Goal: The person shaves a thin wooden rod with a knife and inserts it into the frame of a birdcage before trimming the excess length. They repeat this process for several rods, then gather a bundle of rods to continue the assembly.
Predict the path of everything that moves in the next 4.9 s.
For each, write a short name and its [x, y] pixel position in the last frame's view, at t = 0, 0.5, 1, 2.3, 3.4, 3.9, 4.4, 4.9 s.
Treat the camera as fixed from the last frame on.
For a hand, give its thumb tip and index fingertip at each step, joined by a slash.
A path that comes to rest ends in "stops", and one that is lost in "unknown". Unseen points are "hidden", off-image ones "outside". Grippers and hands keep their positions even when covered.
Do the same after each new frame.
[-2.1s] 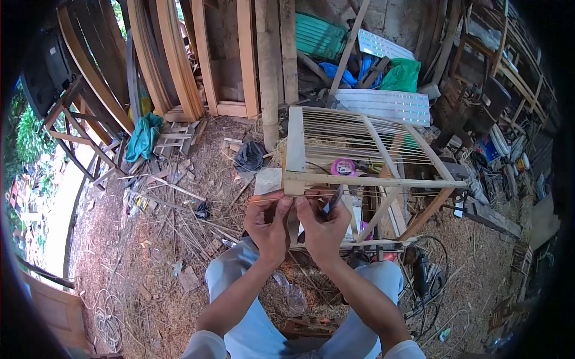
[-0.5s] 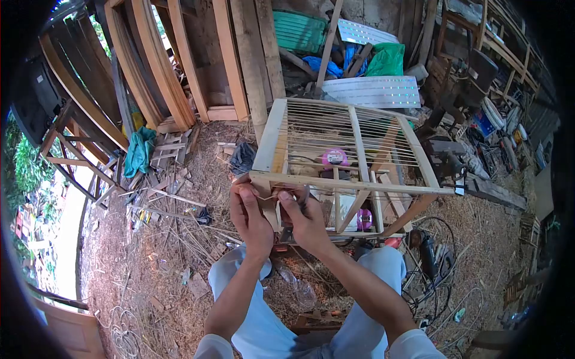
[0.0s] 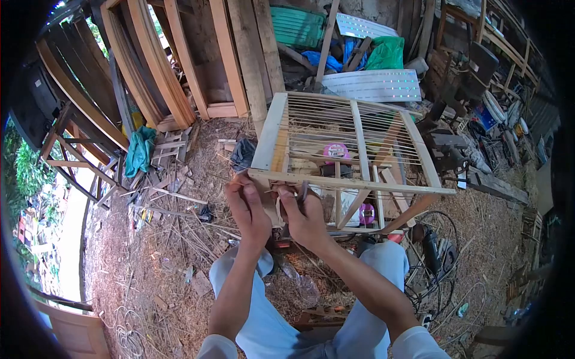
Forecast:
knife with dark handle: [302, 197] [301, 199] [305, 205] [304, 207] [305, 211] stops
left hand: [249, 184]/[248, 180] [258, 182]/[251, 168] [270, 189]/[262, 174] [268, 196]/[264, 180] [272, 193]/[270, 184] [271, 192]/[270, 180] stops
right hand: [282, 187]/[276, 191] [283, 185]/[278, 186] [286, 191]/[283, 188] [282, 198]/[279, 193] [286, 197]/[283, 187] [285, 197]/[283, 192] [291, 195]/[289, 195] [283, 198]/[285, 195]

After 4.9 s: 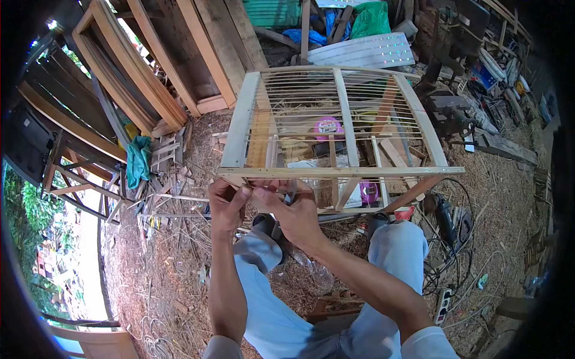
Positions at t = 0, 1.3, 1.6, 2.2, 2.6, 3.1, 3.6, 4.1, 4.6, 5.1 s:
thin wooden rod: [247, 187] [243, 185] [242, 186] [241, 187] [242, 186] [241, 187] [234, 186] [239, 182] stops
left hand: [247, 186]/[246, 170] [251, 185]/[245, 167] [251, 189]/[245, 169] [246, 185]/[234, 166] [244, 184]/[235, 166] [245, 186]/[236, 165] [239, 184]/[239, 171] [254, 180]/[251, 170] stops
right hand: [262, 190]/[264, 186] [274, 177]/[273, 184] [275, 179]/[274, 184] [262, 189]/[273, 187] [263, 183]/[277, 184] [262, 184]/[277, 185] [258, 187]/[272, 167] [267, 176]/[278, 162] [268, 178]/[276, 161] [269, 182]/[272, 178]

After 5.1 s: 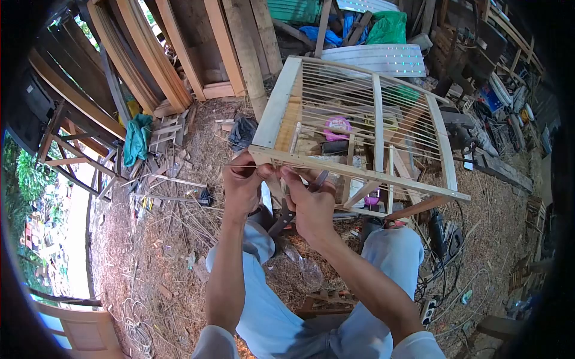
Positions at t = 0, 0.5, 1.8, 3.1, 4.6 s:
wooden birdcage frame: [352, 144] [360, 140] [360, 121] [337, 80] [373, 99]
knife with dark handle: [302, 199] [306, 192] [407, 162] [408, 151] [441, 157]
thin wooden rod: [254, 166] [263, 162] [271, 92] hidden hidden
left hand: [271, 166]/[268, 158] [278, 160]/[276, 150] [275, 82]/[276, 79] [428, 34]/[414, 18] [364, 221]/[367, 212]
right hand: [283, 172]/[286, 169] [291, 162]/[289, 167] [416, 111]/[405, 108] [404, 145]/[404, 135] [430, 146]/[427, 150]

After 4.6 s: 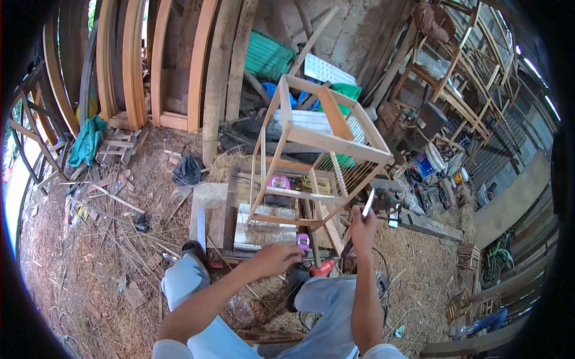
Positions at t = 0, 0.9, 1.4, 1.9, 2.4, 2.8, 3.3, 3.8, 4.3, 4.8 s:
knife with dark handle: [365, 214] [288, 259] [237, 274] [208, 273] [206, 271] [195, 256] [327, 269] [307, 278] [287, 261] [294, 266]
thin wooden rod: hidden hidden hidden hidden [191, 265] [182, 249] [271, 273] [285, 259] [281, 254] [301, 259]
left hand: [299, 259]/[301, 253] [272, 237]/[273, 233] [180, 210]/[181, 213] [173, 260]/[174, 260] [193, 262]/[191, 263] [182, 242]/[184, 246] [243, 277]/[243, 271] [275, 253]/[276, 251] [272, 257]/[271, 259] [280, 268]/[283, 271]
right hand: [356, 205]/[354, 209] [294, 225]/[288, 243] [217, 265]/[216, 267] [198, 268]/[200, 269] [198, 262]/[200, 263] [187, 248]/[192, 249] [318, 261]/[310, 260] [299, 264]/[290, 256] [283, 257]/[272, 249] [293, 264]/[292, 272]

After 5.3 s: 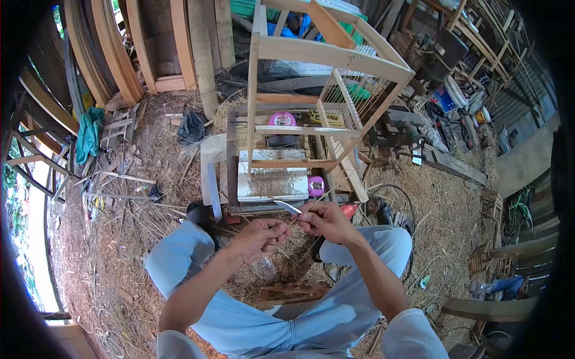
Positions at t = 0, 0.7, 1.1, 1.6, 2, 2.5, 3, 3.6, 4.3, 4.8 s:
knife with dark handle: [304, 215] [225, 226] [200, 224] [208, 238] [206, 225] [236, 211] [227, 210] [226, 210] [209, 187] [179, 205]
bundle of thin wooden rods: [142, 223] [142, 223] [142, 223] [154, 226] [151, 225] [218, 190] [214, 190] [215, 190] [211, 186] [211, 186]
long thin wooden rod: hidden hidden hidden hidden hidden hidden hidden hidden [201, 182] [109, 178]
left hand: [285, 224]/[286, 234] [125, 207]/[129, 205] [141, 221]/[149, 219] [184, 241]/[169, 243] [174, 235]/[163, 234] [219, 220]/[219, 220] [212, 217]/[209, 211] [216, 216]/[217, 215] [209, 216]/[204, 205] [135, 201]/[137, 186]
right hand: [300, 213]/[297, 218] [228, 219]/[216, 210] [200, 205]/[191, 207] [196, 225]/[195, 229] [197, 215]/[196, 217] [229, 214]/[232, 211] [221, 208]/[223, 207] [217, 206]/[220, 207] [202, 188]/[206, 187] [161, 213]/[166, 209]

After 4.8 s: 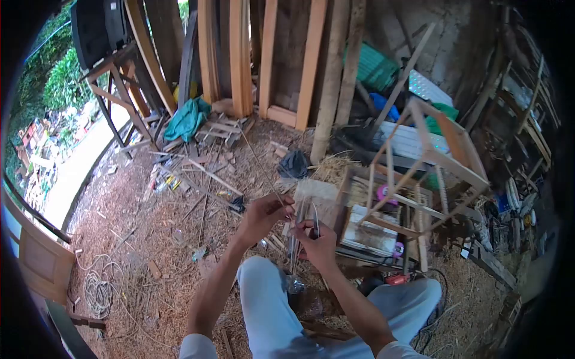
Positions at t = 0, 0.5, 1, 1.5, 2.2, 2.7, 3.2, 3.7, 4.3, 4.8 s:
knife with dark handle: [315, 226] [389, 264] [382, 265] [370, 256] [363, 264] [374, 261] [374, 265] [370, 261] [364, 261] [370, 258]
long thin wooden rod: [268, 180] [355, 217] [352, 221] [339, 251] [337, 245] [340, 242] [340, 241] [326, 227] [329, 247] [336, 243]
left hand: [289, 209]/[292, 198] [369, 228]/[367, 222] [361, 225]/[363, 223] [360, 249]/[362, 246] [355, 243]/[353, 239] [359, 240]/[357, 236] [363, 242]/[359, 237] [352, 234]/[350, 231] [363, 239]/[364, 238] [371, 240]/[369, 239]
right hand: [296, 227]/[300, 225] [389, 263]/[391, 263] [384, 268]/[383, 262] [367, 260]/[370, 255] [366, 271]/[369, 262] [370, 266]/[377, 259] [375, 270]/[376, 265] [367, 265]/[372, 261] stops

